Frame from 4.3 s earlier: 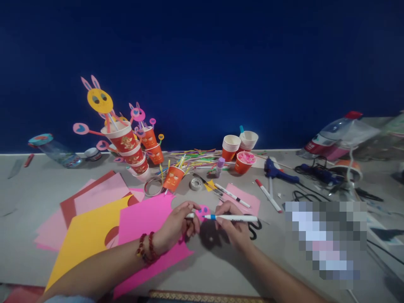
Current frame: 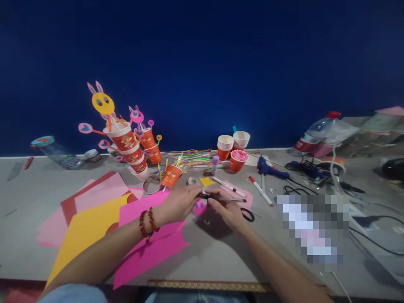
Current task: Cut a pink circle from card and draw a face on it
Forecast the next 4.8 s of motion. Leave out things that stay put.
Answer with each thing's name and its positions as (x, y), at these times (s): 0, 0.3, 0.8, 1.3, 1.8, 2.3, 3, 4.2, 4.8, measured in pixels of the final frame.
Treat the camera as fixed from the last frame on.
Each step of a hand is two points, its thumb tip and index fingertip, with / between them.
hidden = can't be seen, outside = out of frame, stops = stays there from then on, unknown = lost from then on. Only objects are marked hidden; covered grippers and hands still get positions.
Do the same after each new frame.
black pen: (222, 198) (236, 193) (214, 190) (203, 187) stops
black pen cap: (204, 195) (195, 208) (195, 226) stops
left hand: (198, 197)/(200, 196) (192, 208)/(193, 217) (191, 225)/(195, 223) stops
right hand: (209, 197)/(206, 194) (228, 188)/(229, 195) (206, 199)/(207, 200) (202, 199)/(204, 202) stops

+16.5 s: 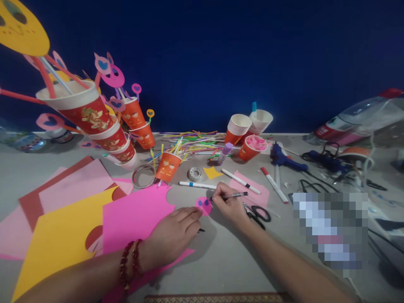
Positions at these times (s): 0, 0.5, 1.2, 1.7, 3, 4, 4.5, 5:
black pen: (229, 196) (229, 196) (228, 195) (228, 196) (234, 199) (227, 233) (222, 231) (198, 167)
black pen cap: (202, 231) (202, 230) (202, 230) (202, 230) (196, 222) (199, 227) (201, 230) (197, 166)
left hand: (191, 233)/(199, 226) (191, 234)/(199, 226) (192, 234)/(200, 226) (192, 234)/(199, 226) (193, 228)/(198, 227) (197, 235)/(196, 238) (202, 242)/(200, 237) (187, 168)/(193, 168)
right hand: (214, 196)/(219, 201) (215, 195)/(220, 200) (215, 195)/(220, 200) (215, 195)/(219, 200) (217, 194)/(218, 196) (213, 225)/(219, 250) (214, 229)/(218, 249) (259, 188)/(253, 199)

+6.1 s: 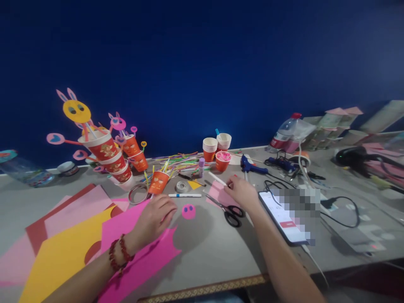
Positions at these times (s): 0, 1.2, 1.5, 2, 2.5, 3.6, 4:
white marker with black band: (220, 181) (227, 191) (221, 195) (211, 200) (206, 204) (204, 208) (203, 208)
white marker cap: (212, 175) (182, 186) (190, 190) stops
left hand: (174, 209)/(178, 212) (183, 191)/(181, 191) (187, 194)/(186, 191) (188, 243)/(191, 229) (193, 250)/(193, 229) stops
right hand: (227, 186)/(227, 187) (216, 190)/(217, 194) (209, 194)/(210, 196) (199, 199)/(201, 204) (194, 206)/(198, 206) (195, 209)/(195, 214) (195, 209)/(195, 214)

